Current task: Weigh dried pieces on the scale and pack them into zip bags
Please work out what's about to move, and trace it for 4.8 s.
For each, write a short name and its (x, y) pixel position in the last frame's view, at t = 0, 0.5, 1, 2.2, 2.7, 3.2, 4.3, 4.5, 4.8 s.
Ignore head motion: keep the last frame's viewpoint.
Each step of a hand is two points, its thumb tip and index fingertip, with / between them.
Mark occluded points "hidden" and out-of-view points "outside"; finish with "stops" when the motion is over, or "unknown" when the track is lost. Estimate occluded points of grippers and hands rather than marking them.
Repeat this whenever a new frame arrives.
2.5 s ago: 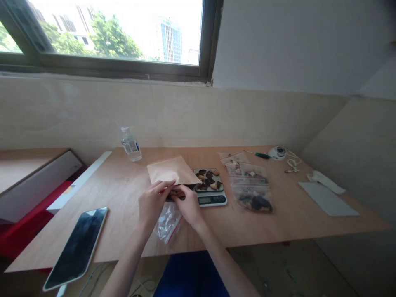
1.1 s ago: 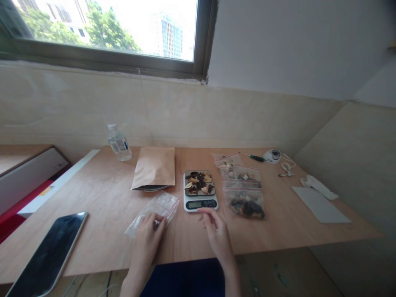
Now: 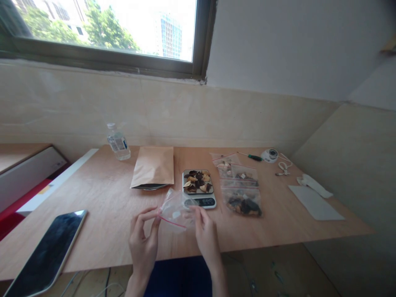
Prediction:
clear zip bag with red seal: (177, 214) (169, 204) (169, 207) (169, 207) (168, 207) hidden (170, 210) (171, 212) (166, 212)
batch of dark and tan dried pieces: (197, 181) (197, 181) (196, 180) (193, 179) (194, 178) (193, 180) (173, 216) (173, 215) (168, 218)
left hand: (160, 218)/(161, 215) (155, 204)/(155, 204) (159, 205)/(158, 207) stops
right hand: (196, 210)/(187, 211) (205, 186)/(207, 180) (204, 186)/(205, 181) (198, 181)/(193, 177) (185, 185)/(184, 177) (184, 185)/(179, 180) (206, 194)/(206, 193) (192, 188)/(190, 182) (203, 178)/(201, 170)

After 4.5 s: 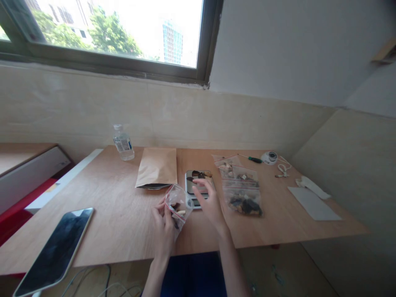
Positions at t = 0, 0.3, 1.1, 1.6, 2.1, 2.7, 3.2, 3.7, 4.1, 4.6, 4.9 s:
clear zip bag with red seal: (177, 209) (172, 209) (173, 210) (173, 209) (173, 210) (173, 210) (181, 211) (182, 222) (184, 222) (189, 222) (189, 221)
batch of dark and tan dried pieces: (178, 213) (173, 215) (173, 216) (173, 215) (173, 215) (173, 214) (181, 216) (186, 228) (186, 228) (190, 227) (191, 226)
right hand: (196, 187)/(194, 181) (205, 179)/(203, 170) (193, 177)/(198, 168) (202, 178)/(201, 177) (191, 174)/(190, 170) (188, 186)/(185, 181) (187, 207)/(183, 200) (204, 206)/(195, 205) (206, 208)/(199, 206) (213, 209)/(207, 207) (215, 209)/(209, 207)

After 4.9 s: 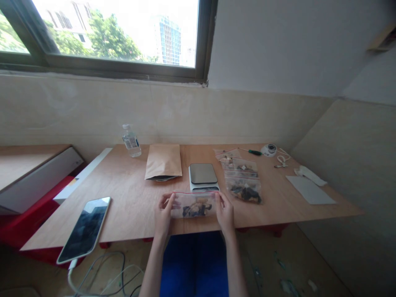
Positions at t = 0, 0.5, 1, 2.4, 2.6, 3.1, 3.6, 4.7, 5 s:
clear zip bag with red seal: (194, 205) (189, 204) (185, 206) (187, 207) (187, 208) (185, 208) (185, 208) (216, 205) (245, 194)
batch of dark and tan dried pieces: (196, 210) (189, 206) (183, 208) (186, 210) (186, 210) (187, 210) (186, 210) (218, 211) (244, 198)
left hand: (175, 196)/(175, 196) (176, 196)/(175, 195) (177, 198)/(176, 196) (182, 202)/(182, 200) (182, 202)/(183, 200) (180, 202)/(180, 200) (180, 204)/(181, 203) (178, 196)/(185, 200) (169, 196)/(175, 200)
right hand: (217, 195)/(211, 194) (195, 192)/(196, 181) (181, 193)/(181, 198) (186, 199)/(186, 201) (188, 199)/(187, 201) (192, 197)/(191, 200) (193, 197)/(192, 201) (237, 187)/(232, 187) (263, 183)/(270, 177)

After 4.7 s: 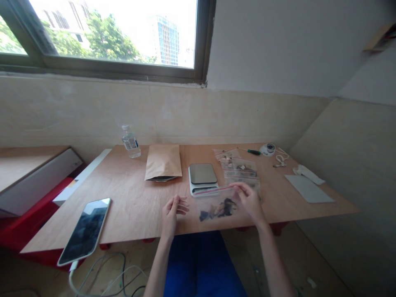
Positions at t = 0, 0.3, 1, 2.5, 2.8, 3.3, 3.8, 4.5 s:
clear zip bag with red seal: (216, 205) (245, 194) (245, 194) (245, 194) (245, 194) (248, 199) (247, 205) (183, 204)
batch of dark and tan dried pieces: (218, 210) (243, 198) (243, 198) (243, 198) (243, 198) (245, 203) (243, 211) (181, 208)
left hand: (178, 197)/(185, 200) (169, 196)/(175, 200) (158, 190)/(149, 185) (157, 146)/(144, 138) (161, 157)/(141, 148) (198, 199)/(201, 198) (206, 206)/(211, 209) (178, 196)/(183, 199)
right hand: (236, 186)/(231, 187) (262, 182)/(268, 176) (250, 188)/(248, 182) (250, 188)/(247, 182) (251, 189)/(247, 182) (259, 193)/(270, 192) (260, 197)/(272, 194) (191, 208)/(185, 208)

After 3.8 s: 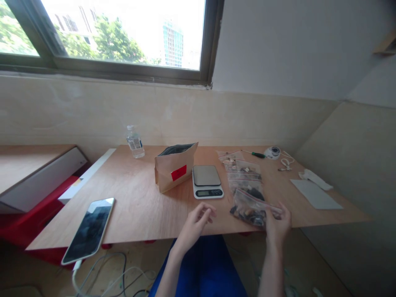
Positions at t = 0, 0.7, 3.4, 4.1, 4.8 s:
clear zip bag with red seal: (252, 209) (189, 206) (178, 196) (176, 195) (183, 195)
batch of dark and tan dried pieces: (249, 215) (188, 210) (180, 204) (179, 206) (184, 204)
left hand: (211, 208)/(216, 212) (183, 198)/(187, 200) (173, 201)/(182, 198) (172, 199)/(177, 191) (173, 197)/(179, 189)
right hand: (266, 202)/(277, 199) (196, 211)/(190, 210) (176, 201)/(170, 196) (178, 203)/(174, 203) (188, 169)/(184, 171)

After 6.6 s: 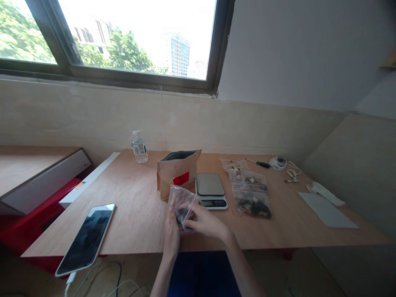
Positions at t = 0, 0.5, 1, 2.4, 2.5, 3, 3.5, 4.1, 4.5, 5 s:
clear zip bag with red seal: (183, 207) (183, 206) (181, 207) (183, 202) (183, 202) (184, 201) (179, 199) (177, 200) (178, 200) (180, 199)
batch of dark and tan dried pieces: (183, 217) (184, 220) (181, 219) (182, 212) (183, 212) (185, 208) (193, 193) (180, 153) hidden hidden
left hand: (172, 208)/(180, 202) (170, 206)/(180, 200) (168, 207)/(178, 199) (172, 207)/(180, 198) (173, 207)/(180, 197) (177, 209)/(178, 196) (167, 209)/(171, 197) (166, 209)/(171, 196) (167, 209)/(171, 197) (179, 214)/(173, 196)
right hand: (185, 225)/(176, 212) (193, 195)/(192, 190) (178, 154)/(175, 153) (187, 211)/(185, 206) (188, 207)/(186, 206) (179, 215)/(176, 206) (191, 195)/(191, 186) (177, 153)/(176, 147) (180, 160)/(174, 156) (188, 195)/(183, 197)

